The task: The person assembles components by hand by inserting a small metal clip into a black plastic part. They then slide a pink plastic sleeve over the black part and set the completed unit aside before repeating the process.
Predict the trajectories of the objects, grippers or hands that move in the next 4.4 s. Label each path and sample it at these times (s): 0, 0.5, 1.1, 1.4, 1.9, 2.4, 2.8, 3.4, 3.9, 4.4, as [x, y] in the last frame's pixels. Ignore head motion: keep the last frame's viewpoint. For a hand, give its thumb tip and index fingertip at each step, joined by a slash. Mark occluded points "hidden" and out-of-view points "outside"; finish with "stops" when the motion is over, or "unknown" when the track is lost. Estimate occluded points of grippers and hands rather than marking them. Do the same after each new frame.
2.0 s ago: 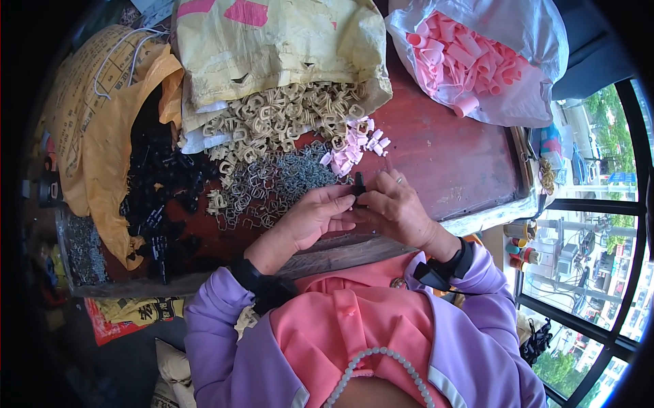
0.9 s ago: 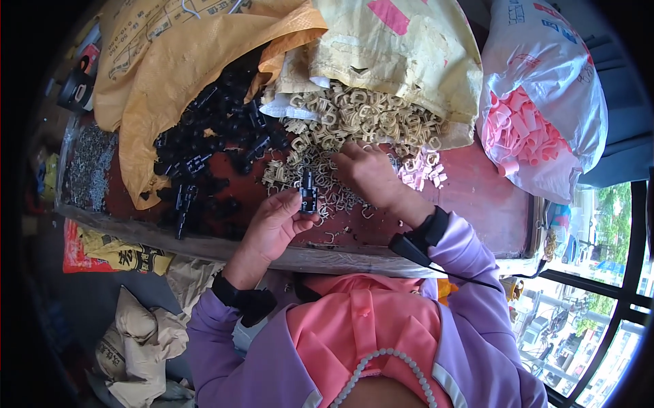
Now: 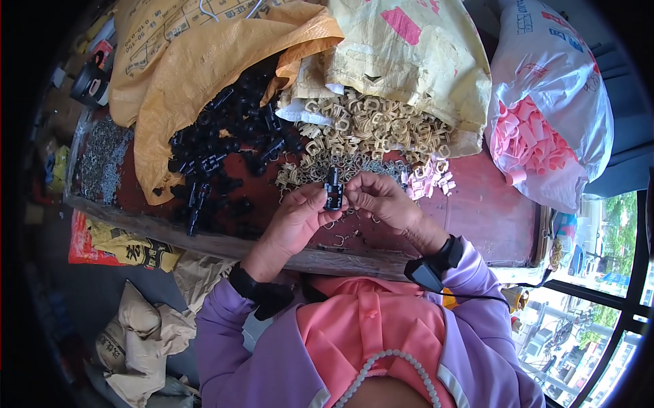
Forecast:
black plastic part: [333, 191] [346, 198] [367, 204] [367, 203] [363, 198] [369, 201] [371, 204] [366, 204] [274, 194] [312, 189]
small metal clip: [346, 196] [361, 211] [376, 213] [373, 212] [380, 207] [373, 213] [373, 216] hidden hidden hidden
left hand: [319, 192]/[334, 188] [330, 195]/[346, 194] [353, 209]/[365, 201] [354, 210]/[364, 200] [350, 203]/[359, 191] [355, 207]/[367, 200] [355, 209]/[366, 200] [351, 210]/[361, 204] [265, 203]/[273, 196] [302, 199]/[305, 188]
right hand: [351, 196]/[346, 196] [372, 214]/[371, 209] [385, 213]/[384, 214] [385, 212]/[384, 214] [386, 208]/[383, 209] [385, 210]/[387, 212] [381, 217]/[386, 213] [369, 220]/[377, 213] [306, 186]/[302, 174] [336, 202]/[327, 187]

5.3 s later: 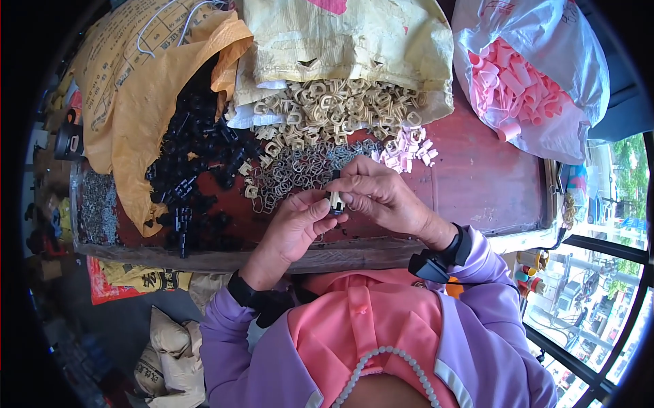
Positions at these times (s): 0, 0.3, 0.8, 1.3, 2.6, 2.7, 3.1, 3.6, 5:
black plastic part: [336, 198] [324, 195] [328, 198] [330, 196] [378, 193] [377, 193] [372, 184] [342, 174] [376, 198]
small pale pink cap: hidden hidden hidden [402, 159] [376, 195] [377, 194] [369, 188] [336, 176] hidden
pink plastic sleeve: [509, 131] [509, 131] [509, 131] [509, 131] [509, 131] [509, 131] [514, 137] [483, 122] [382, 201]
left hand: [321, 200]/[332, 190] [311, 198]/[324, 195] [316, 202]/[330, 200] [318, 202]/[328, 199] [366, 199]/[376, 192] [370, 198]/[381, 194] [364, 185]/[373, 183] [335, 173]/[342, 166] [366, 195]/[367, 180]
right hand: [345, 201]/[332, 186] [378, 190]/[374, 177] [416, 165]/[409, 154] [412, 170]/[410, 160] [383, 205]/[384, 186] [385, 207]/[385, 186] [506, 136]/[513, 132] [478, 133]/[489, 119] [391, 217]/[395, 187]

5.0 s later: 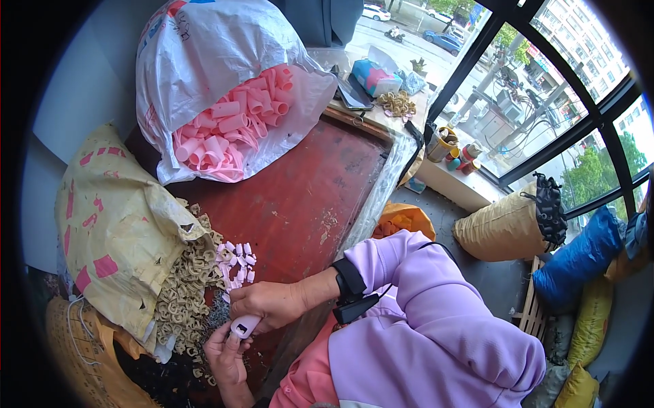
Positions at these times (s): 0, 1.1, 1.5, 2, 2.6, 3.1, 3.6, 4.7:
pink plastic sleeve: [245, 325] [266, 298] [400, 241] hidden hidden hidden hidden hidden
black plastic part: hidden hidden hidden hidden [225, 394] [229, 384] [230, 366] [234, 369]
left hand: [235, 334]/[231, 321] [240, 331]/[234, 311] [190, 378]/[177, 372] [212, 400]/[203, 396] [215, 396]/[209, 387] [221, 388]/[216, 375] [227, 368]/[228, 355] [230, 376]/[232, 359]
right hand: [258, 329]/[235, 317] [285, 293]/[268, 277] [401, 226]/[401, 211] [294, 270]/[285, 266] [263, 343]/[255, 342] [256, 338]/[252, 336] [252, 338]/[247, 335] [263, 336]/[260, 332]

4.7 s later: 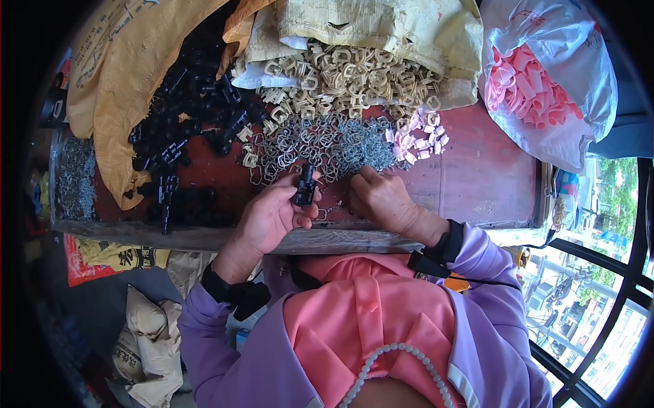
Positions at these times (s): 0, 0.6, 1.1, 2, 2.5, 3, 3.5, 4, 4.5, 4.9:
black plastic part: [305, 186] [319, 188] [318, 185] [344, 197] [343, 197] [344, 200] [351, 209] [302, 193] [283, 184] [301, 175]
left hand: [292, 185]/[314, 176] [307, 195]/[320, 183] [304, 191]/[316, 179] [328, 200]/[342, 193] [333, 203]/[346, 199] [329, 201]/[344, 199] [335, 209]/[351, 209] [289, 196]/[304, 193] [270, 191]/[285, 187] [287, 185]/[303, 178]
right hand: [356, 196]/[363, 192] [361, 197]/[368, 192] [360, 192]/[366, 189] [351, 217]/[350, 209] [350, 214]/[348, 206] [366, 230]/[351, 212] [370, 244]/[348, 224] [321, 173]/[310, 151] [311, 154]/[312, 147] [333, 167]/[323, 163]

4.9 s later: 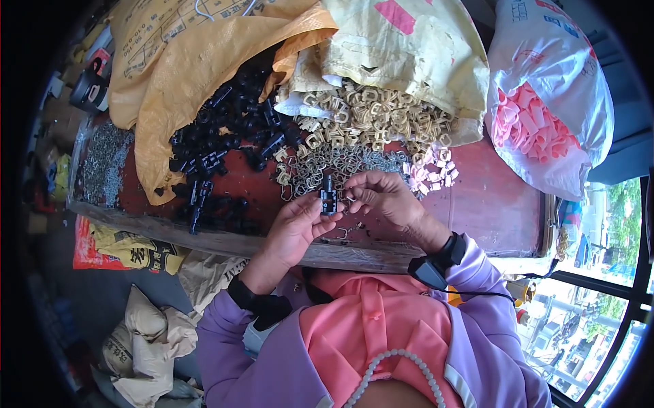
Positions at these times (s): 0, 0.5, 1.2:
black plastic part: [328, 195] [351, 195] [367, 199]
small metal clip: [346, 198] [367, 203] [385, 202]
left hand: [315, 202]/[328, 198] [337, 200]/[349, 194] [355, 203]/[365, 195]
right hand: [356, 191]/[347, 187] [373, 197]/[375, 198] [389, 197]/[389, 201]

